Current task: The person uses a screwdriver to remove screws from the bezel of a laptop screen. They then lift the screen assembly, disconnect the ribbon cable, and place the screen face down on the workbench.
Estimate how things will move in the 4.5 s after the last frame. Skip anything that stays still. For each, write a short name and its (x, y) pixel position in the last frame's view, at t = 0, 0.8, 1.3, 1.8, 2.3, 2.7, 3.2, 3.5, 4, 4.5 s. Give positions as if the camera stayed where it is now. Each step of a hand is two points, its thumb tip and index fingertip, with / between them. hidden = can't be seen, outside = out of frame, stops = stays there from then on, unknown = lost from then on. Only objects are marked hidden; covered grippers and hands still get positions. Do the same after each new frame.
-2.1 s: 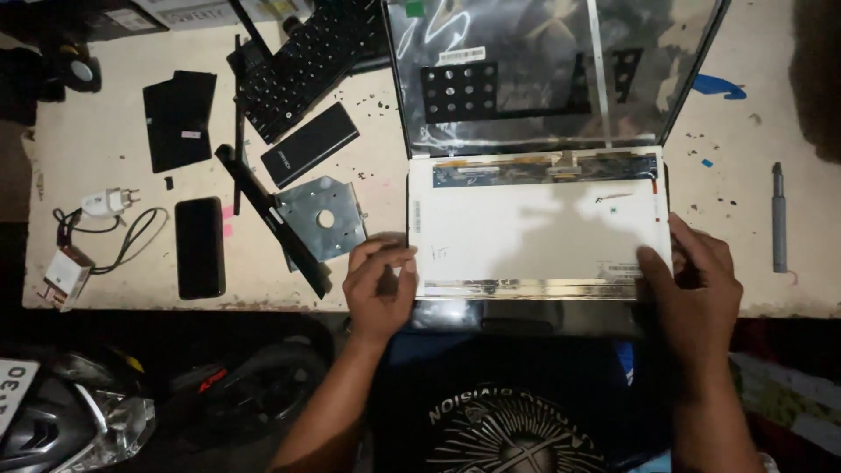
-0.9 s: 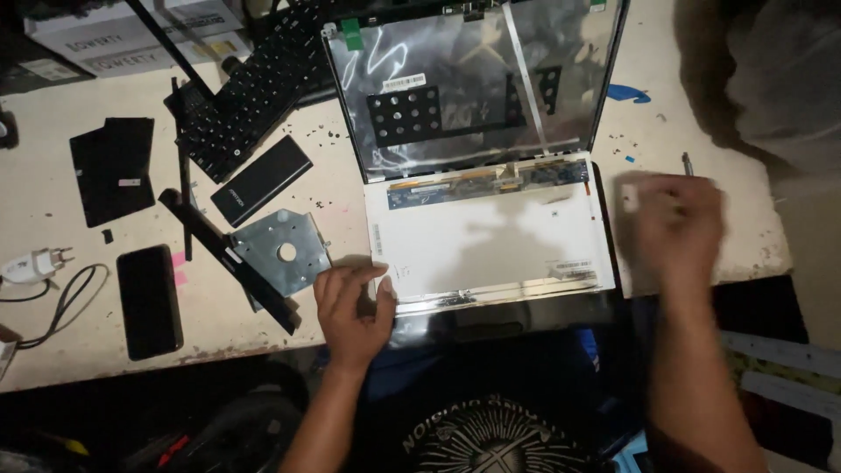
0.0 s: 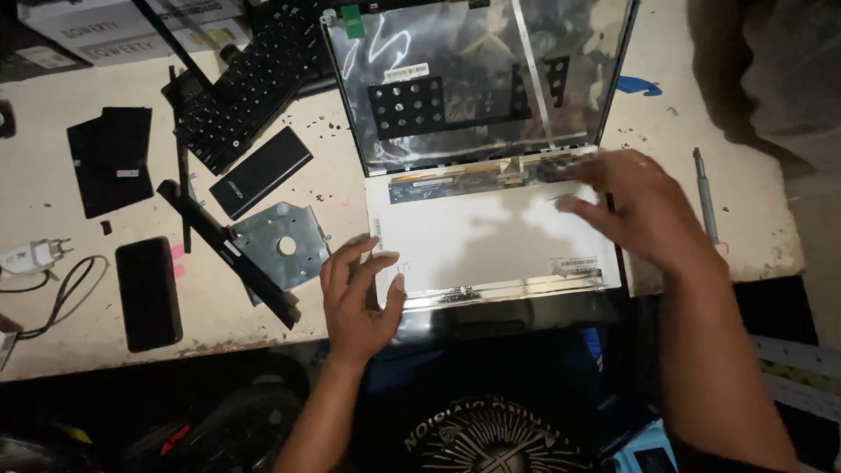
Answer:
right hand: (563, 208)/(563, 176) (526, 175)/(522, 169) (513, 183)/(511, 172) (508, 177)/(511, 175) (508, 169)/(503, 166) (518, 189)/(516, 172) (524, 179)/(519, 182) (523, 186)/(517, 185) (511, 185)/(511, 184) (558, 207)/(548, 203)

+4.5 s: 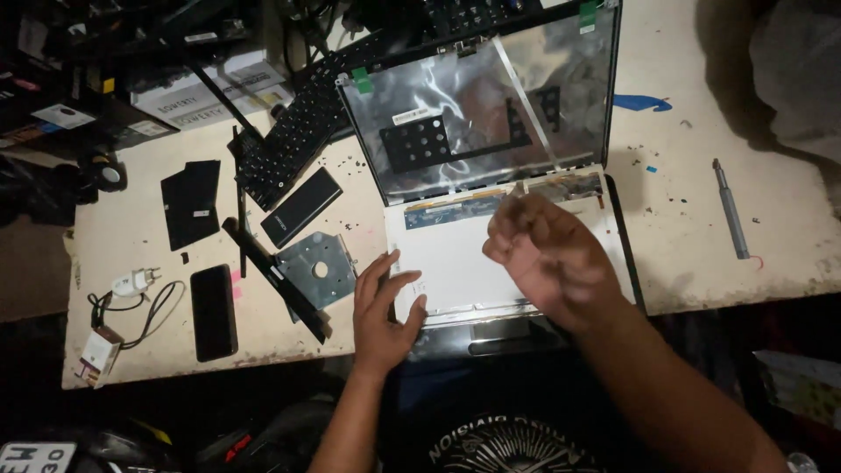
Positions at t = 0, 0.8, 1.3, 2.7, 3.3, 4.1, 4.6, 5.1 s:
left hand: (422, 295)/(418, 273) (421, 299)/(420, 278) (420, 296)/(418, 277) (422, 295)/(416, 276) (420, 296)/(416, 277) (419, 297)/(416, 278) (419, 328)/(427, 308) (422, 337)/(395, 279)
right hand: (533, 227)/(526, 224) (678, 220)/(684, 213) (584, 227)/(597, 198) (514, 198)/(516, 193) (518, 198)/(518, 193) (519, 192)/(501, 189) (528, 186)/(517, 179) (577, 207)/(575, 178)

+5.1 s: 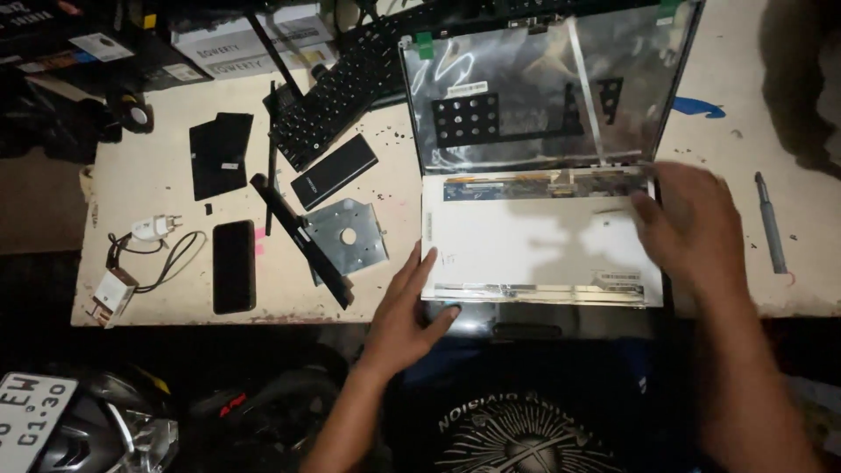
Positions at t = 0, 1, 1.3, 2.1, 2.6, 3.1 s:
white-backed laptop LCD panel: (541, 236) (507, 251) stops
left hand: (454, 309)/(432, 249) (434, 284)/(421, 244) (455, 275)/(450, 242) (509, 218)/(508, 185) (511, 217)/(515, 188) (516, 223)/(515, 192)
right hand: (631, 196)/(631, 167) (546, 330)/(545, 257) (543, 316)/(534, 276) (540, 213)/(547, 187) (542, 210)/(547, 202) (537, 205)/(547, 202)

